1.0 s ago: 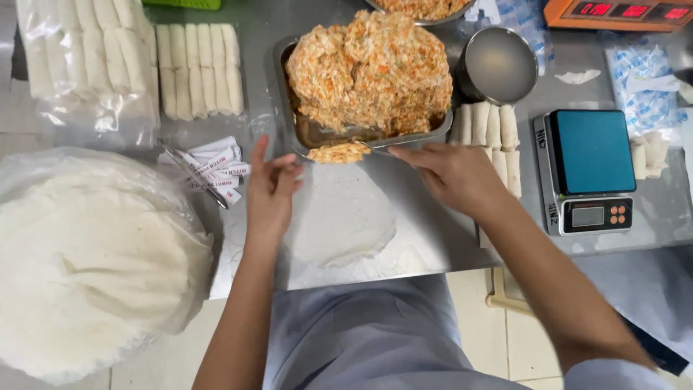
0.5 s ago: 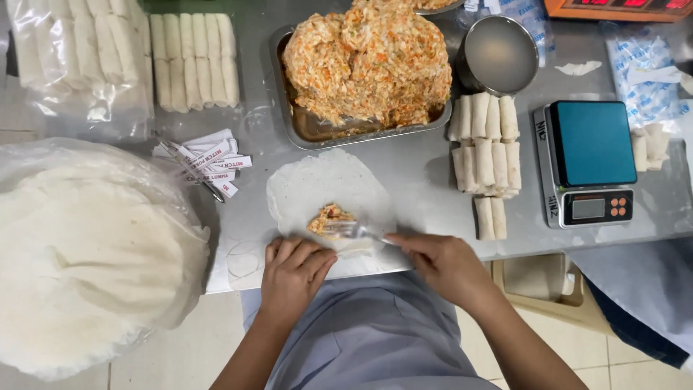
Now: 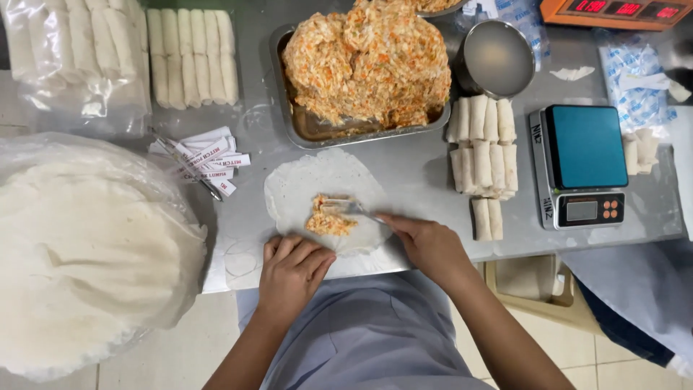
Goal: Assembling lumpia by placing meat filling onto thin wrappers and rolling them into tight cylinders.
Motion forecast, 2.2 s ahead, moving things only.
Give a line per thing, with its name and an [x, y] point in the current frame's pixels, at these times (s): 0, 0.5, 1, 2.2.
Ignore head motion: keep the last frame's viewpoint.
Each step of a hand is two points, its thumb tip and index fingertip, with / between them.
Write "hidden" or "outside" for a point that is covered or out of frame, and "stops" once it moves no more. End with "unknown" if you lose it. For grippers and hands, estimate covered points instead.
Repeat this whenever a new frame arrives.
metal fork: [368, 213] [351, 225] [366, 195] [358, 227]
small portion of meat filling: [328, 220] [320, 224] [328, 235] [328, 235]
left hand: [332, 254]/[329, 256] [331, 255]/[329, 257] [331, 257]/[328, 258] [332, 270]/[331, 270]
right hand: [399, 230]/[380, 216] [390, 236]/[361, 223] [402, 208]/[386, 205] [393, 246]/[370, 233]

